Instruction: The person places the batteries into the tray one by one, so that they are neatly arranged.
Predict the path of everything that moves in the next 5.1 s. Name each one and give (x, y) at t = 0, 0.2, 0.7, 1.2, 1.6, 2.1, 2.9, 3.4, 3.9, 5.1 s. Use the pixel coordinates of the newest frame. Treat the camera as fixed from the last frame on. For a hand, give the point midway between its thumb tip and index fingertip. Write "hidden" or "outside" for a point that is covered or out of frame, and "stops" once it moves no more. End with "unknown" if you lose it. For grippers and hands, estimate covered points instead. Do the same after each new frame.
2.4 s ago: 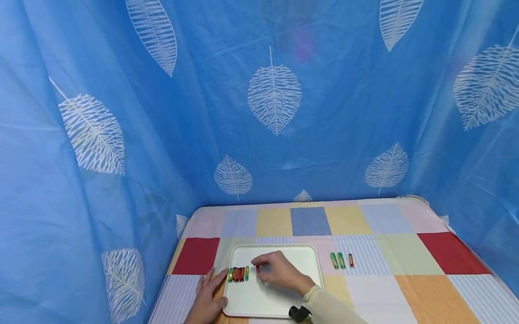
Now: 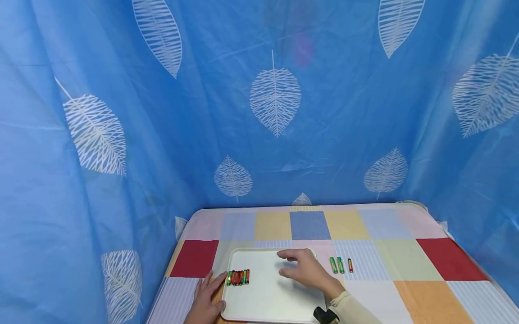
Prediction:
red battery: (350, 265) (350, 265) (350, 265) (350, 265) (350, 265) (350, 265) (350, 265) (349, 263) (349, 263) (338, 262)
right hand: (279, 264) (289, 262) (312, 261) (333, 261) (347, 262) (351, 264) (349, 265) (349, 263) (348, 262) (338, 261)

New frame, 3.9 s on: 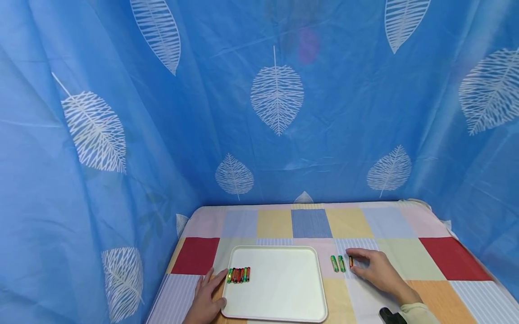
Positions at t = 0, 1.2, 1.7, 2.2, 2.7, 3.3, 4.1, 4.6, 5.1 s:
red battery: (351, 262) (340, 261) (326, 262) (309, 261) (292, 261) (276, 263) (260, 268) (255, 270) (252, 271)
right hand: (350, 261) (340, 261) (325, 262) (308, 262) (292, 261) (276, 263) (258, 269) (252, 272) (249, 272)

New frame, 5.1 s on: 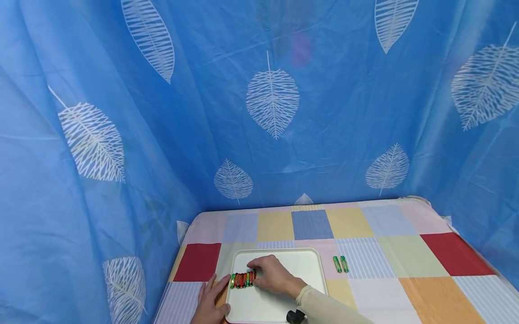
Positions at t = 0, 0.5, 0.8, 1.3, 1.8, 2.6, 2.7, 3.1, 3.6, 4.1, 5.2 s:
green battery: (344, 264) (344, 264) (344, 264) (344, 264) (344, 264) (344, 264) (344, 264) (345, 263) (344, 262) (341, 261) (317, 264)
right hand: (252, 277) (258, 273) (266, 271) (285, 264) (309, 259) (339, 259) (340, 259) (342, 263) (343, 263) (340, 261) (316, 266)

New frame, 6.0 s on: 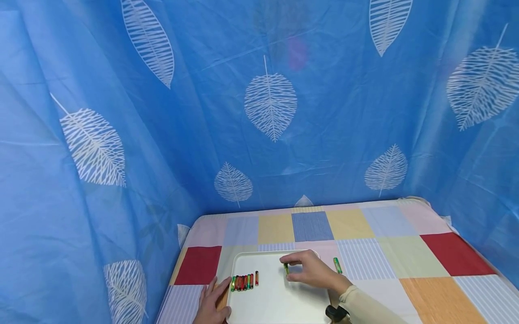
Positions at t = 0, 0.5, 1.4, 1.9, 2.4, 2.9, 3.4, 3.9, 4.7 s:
green battery: (286, 269) (273, 274) (261, 277) (259, 279) stops
right hand: (285, 271) (270, 277) (256, 281) (258, 278) (274, 272) (293, 266) (314, 264) (333, 264) (335, 264)

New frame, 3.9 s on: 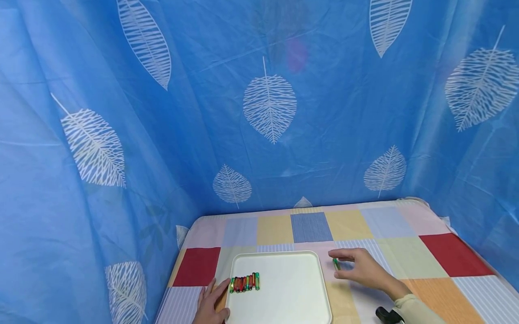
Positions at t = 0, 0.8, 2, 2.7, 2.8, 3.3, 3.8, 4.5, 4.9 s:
green battery: (336, 265) (337, 266) (333, 261) (324, 261) (322, 261) (306, 265) (286, 268) (270, 274) (264, 276)
right hand: (333, 265) (336, 266) (335, 261) (325, 262) (323, 263) (307, 266) (287, 269) (270, 275) (264, 276)

